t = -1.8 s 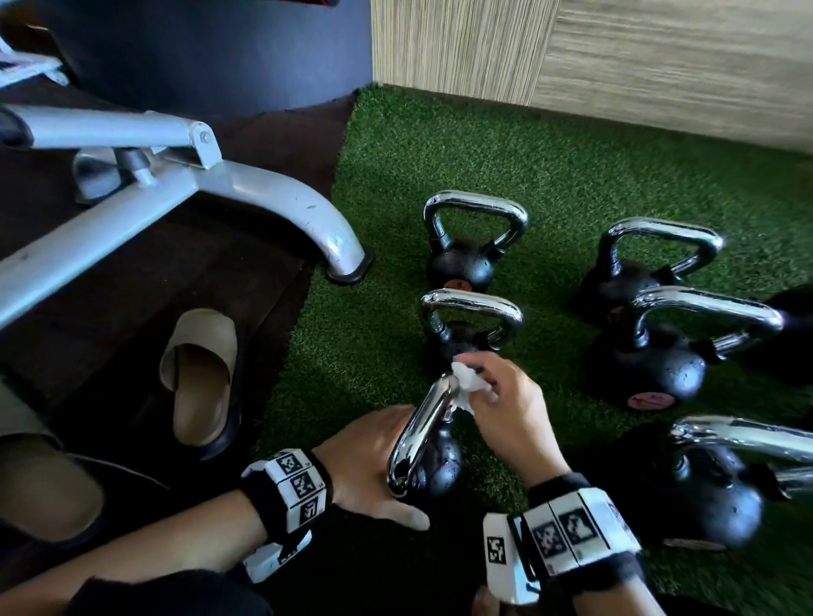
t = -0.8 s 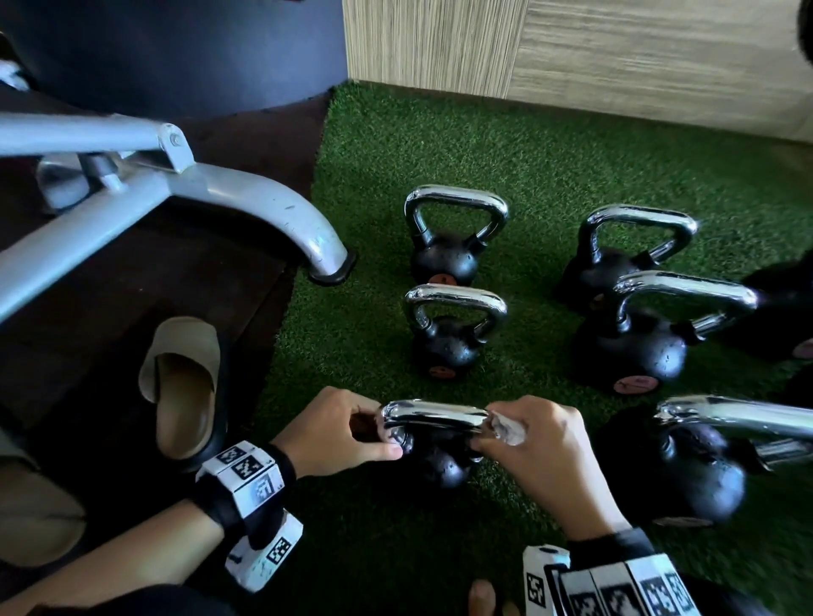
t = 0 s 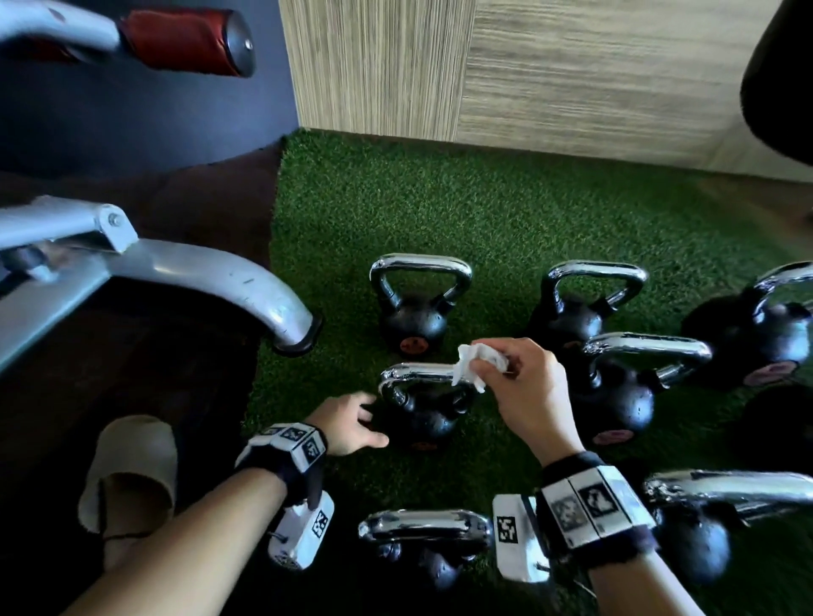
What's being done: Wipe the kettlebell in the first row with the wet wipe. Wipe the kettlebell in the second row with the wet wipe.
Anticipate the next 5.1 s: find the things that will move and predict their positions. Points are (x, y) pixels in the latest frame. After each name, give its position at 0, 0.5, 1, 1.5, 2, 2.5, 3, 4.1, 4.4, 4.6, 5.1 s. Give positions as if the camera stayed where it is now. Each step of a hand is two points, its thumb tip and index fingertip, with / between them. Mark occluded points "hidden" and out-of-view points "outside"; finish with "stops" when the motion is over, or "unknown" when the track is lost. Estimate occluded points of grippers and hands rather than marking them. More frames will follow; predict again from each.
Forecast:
white wet wipe: (476, 365) (442, 362) (449, 371) (488, 384) (498, 383) (450, 299) (442, 312) (379, 400) (388, 405) (391, 387) (415, 367)
small black kettlebell with chrome handle: (426, 405) (424, 403) (423, 403) (431, 403) (428, 402) (436, 398) (436, 398) (436, 400) (437, 398) (437, 392) (432, 391)
left hand: (391, 441)/(379, 400) (429, 418)/(413, 404) (426, 419)/(415, 405) (427, 419)/(415, 404) (394, 426)/(398, 404) (431, 292)/(448, 292) (428, 310)/(437, 305) (376, 398)/(382, 390) (391, 398)/(387, 403) (396, 381)/(395, 389) (420, 365)/(412, 358)
right hand: (476, 362)/(472, 345) (442, 358)/(433, 351) (455, 374)/(444, 365) (492, 381)/(478, 380) (496, 372)/(494, 370) (461, 297)/(472, 286) (449, 310)/(446, 294) (448, 421)/(451, 400) (447, 423)/(457, 407) (458, 434)/(459, 424) (440, 411)/(435, 398)

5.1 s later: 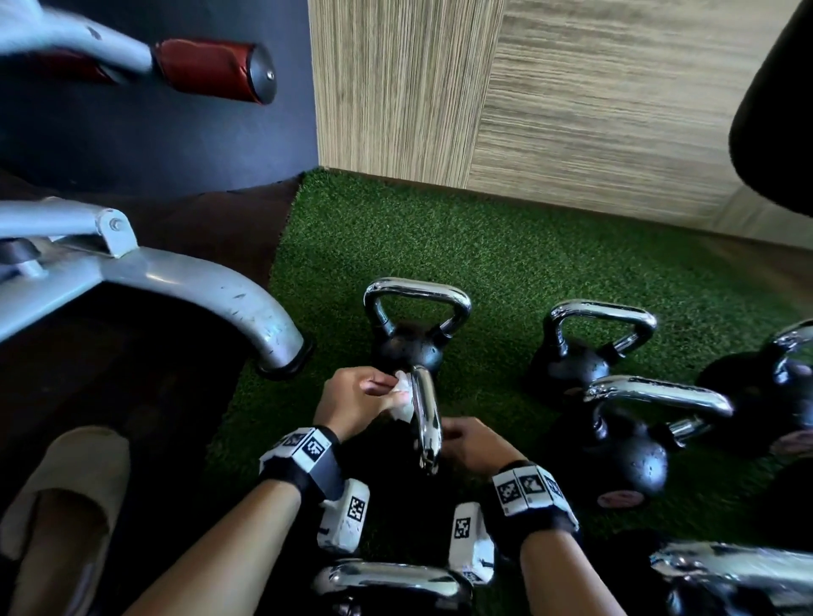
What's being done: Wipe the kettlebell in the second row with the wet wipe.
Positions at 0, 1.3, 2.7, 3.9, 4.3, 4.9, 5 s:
white wet wipe: (401, 398) (411, 427) (394, 341) (428, 382) (427, 379) (408, 361) (411, 356)
small black kettlebell with chrome handle: (417, 425) (418, 427) (421, 428) (412, 422) (411, 419) (402, 414) (402, 413)
left hand: (407, 396)/(399, 387) (412, 438)/(406, 426) (379, 342)/(390, 335) (408, 475)/(411, 407) (407, 470)/(411, 413) (407, 465)/(407, 424) (404, 462)/(407, 422)
right hand: (425, 451)/(422, 436) (436, 444)/(429, 438) (396, 348)/(398, 335) (422, 387)/(427, 377) (417, 376)/(422, 373) (411, 368)/(405, 353) (411, 369)/(406, 355)

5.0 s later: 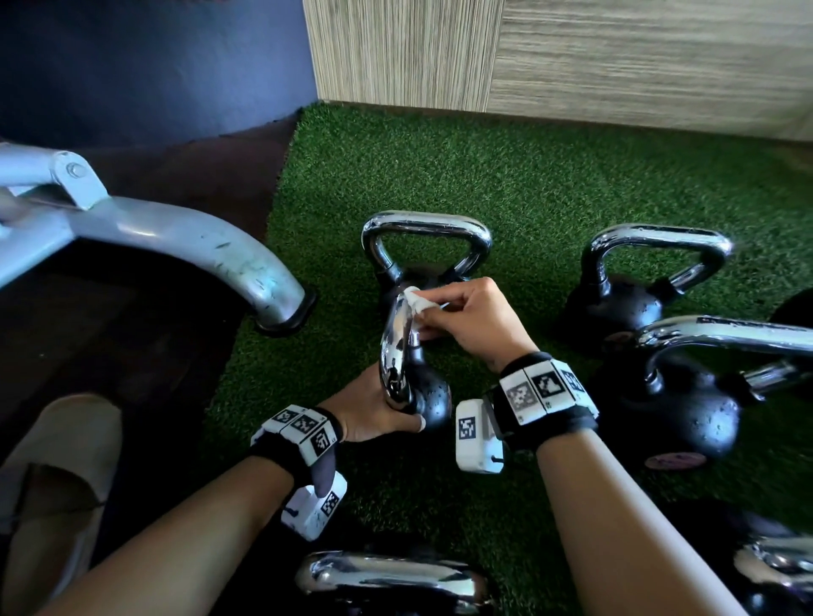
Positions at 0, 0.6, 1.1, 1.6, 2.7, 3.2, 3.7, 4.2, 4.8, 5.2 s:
white wet wipe: (418, 304) (397, 350) (407, 365) (408, 350) (421, 321) (436, 357) (452, 430) (475, 373) (529, 261) (478, 202)
small black kettlebell with chrome handle: (410, 370) (399, 366) (405, 368) (407, 369) (410, 371) (420, 378) (426, 380) (418, 387) stops
left hand: (417, 423)/(419, 379) (424, 409)/(430, 361) (429, 418)/(432, 384) (423, 420)/(429, 364) (431, 426)/(425, 370) (433, 434)/(426, 365) (404, 386)/(433, 324) (363, 381)/(368, 345) (319, 321)/(341, 311) (324, 293)/(336, 275)
right hand: (419, 319)/(413, 303) (401, 368)/(403, 357) (404, 377)/(397, 380) (402, 362)/(395, 354) (411, 331)/(422, 325) (433, 368)/(442, 356) (409, 432)/(444, 424) (472, 399)/(477, 397) (526, 267)/(497, 256) (484, 221)/(458, 200)

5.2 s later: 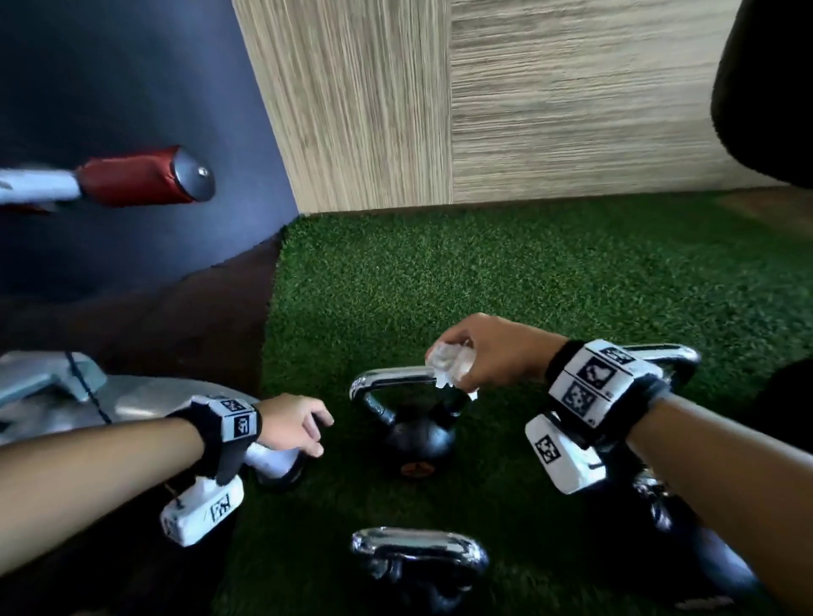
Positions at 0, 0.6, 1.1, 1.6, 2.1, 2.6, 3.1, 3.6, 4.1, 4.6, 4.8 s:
white wet wipe: (451, 365) (417, 355) (457, 373) (474, 375) (462, 421) (413, 420) (398, 391) (403, 364) (372, 369) (351, 381) (357, 413)
black kettlebell with chrome handle and orange label: (413, 420) (407, 418) (401, 419) (401, 419) (404, 419) (391, 420) (391, 420) (423, 420) (418, 420) (416, 418) (412, 418)
left hand: (319, 455)/(330, 428) (405, 430)/(401, 411) (402, 417)/(406, 394) (401, 418)/(405, 394) (401, 419)/(402, 395) (391, 415)/(398, 451) (386, 384)/(408, 381) (405, 369)/(413, 357) (362, 374)/(369, 363) (343, 390)/(349, 377) (354, 413)/(359, 404)
right hand: (459, 385)/(433, 362) (411, 358)/(414, 346) (444, 371)/(445, 365) (472, 379)/(465, 384) (463, 421)/(460, 422) (424, 429)/(430, 412) (403, 400)/(410, 373) (444, 432)/(447, 411) (440, 427)/(446, 405) stops

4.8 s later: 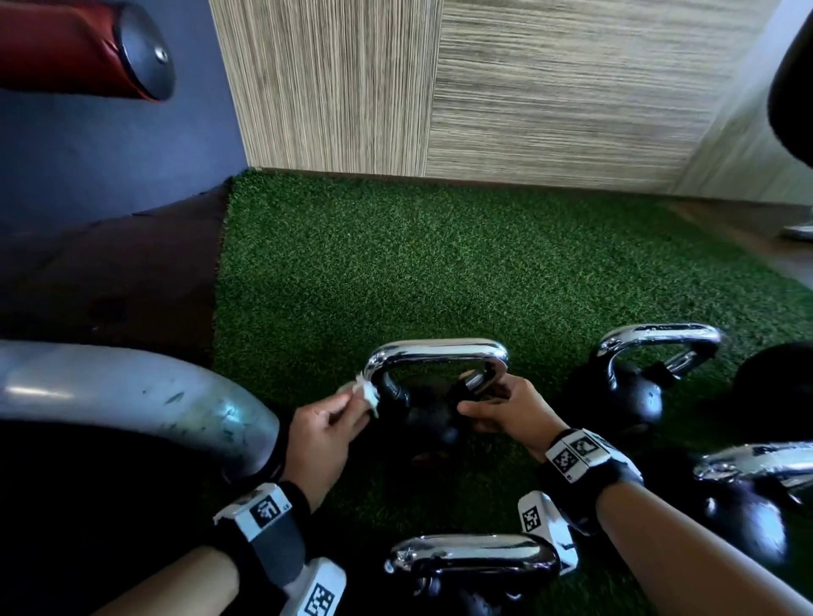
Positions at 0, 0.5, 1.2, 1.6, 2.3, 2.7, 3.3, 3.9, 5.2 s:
white wet wipe: (366, 394) (369, 388) (406, 348) (411, 339) (445, 385) (453, 422) (420, 393) (435, 336) (448, 348)
left hand: (360, 393)/(371, 382) (380, 378)/(375, 391) (408, 346)/(401, 352) (410, 340)/(408, 336) (443, 383)/(433, 375) (455, 441)/(445, 424) (425, 402)/(413, 382) (407, 329)/(427, 326) (441, 459)/(440, 378)
right hand: (458, 408)/(461, 384) (481, 430)/(476, 413) (427, 412)/(441, 407) (424, 413)/(441, 411) (439, 417)/(450, 412) (450, 417)/(457, 412) (470, 373)/(469, 369) (442, 343)/(438, 322) (437, 354)/(440, 352)

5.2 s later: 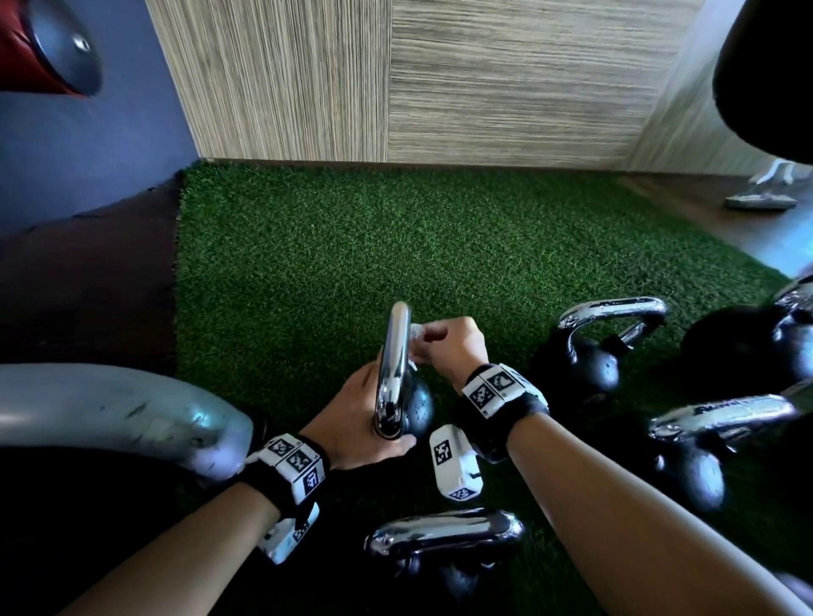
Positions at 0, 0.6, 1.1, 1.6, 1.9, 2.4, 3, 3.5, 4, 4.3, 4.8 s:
white wet wipe: (415, 337) (413, 308) (394, 315) (362, 372) (370, 397) (373, 387) (391, 390) (413, 340) (414, 331) (417, 321) (379, 350)
black kettlebell with chrome handle and orange label: (399, 384) (400, 379) (392, 367) (381, 366) (376, 368) (382, 371) (393, 381) stops
left hand: (415, 445)/(409, 367) (421, 437)/(402, 365) (413, 423)/(397, 370) (401, 415)/(398, 367) (400, 421)/(395, 387) (400, 432)/(394, 398) (407, 447)/(396, 378) (407, 448)/(391, 375) (409, 448)/(391, 375) (409, 448)/(395, 377) (416, 447)/(401, 367)
right hand: (405, 343)/(408, 341) (410, 312)/(409, 307) (388, 334)/(392, 323) (370, 387)/(376, 365) (380, 406)/(376, 382) (375, 382)/(365, 378) (392, 394)/(381, 389) (407, 348)/(390, 341) (412, 344)/(431, 334) (403, 333)/(425, 327) (414, 343)/(411, 342)

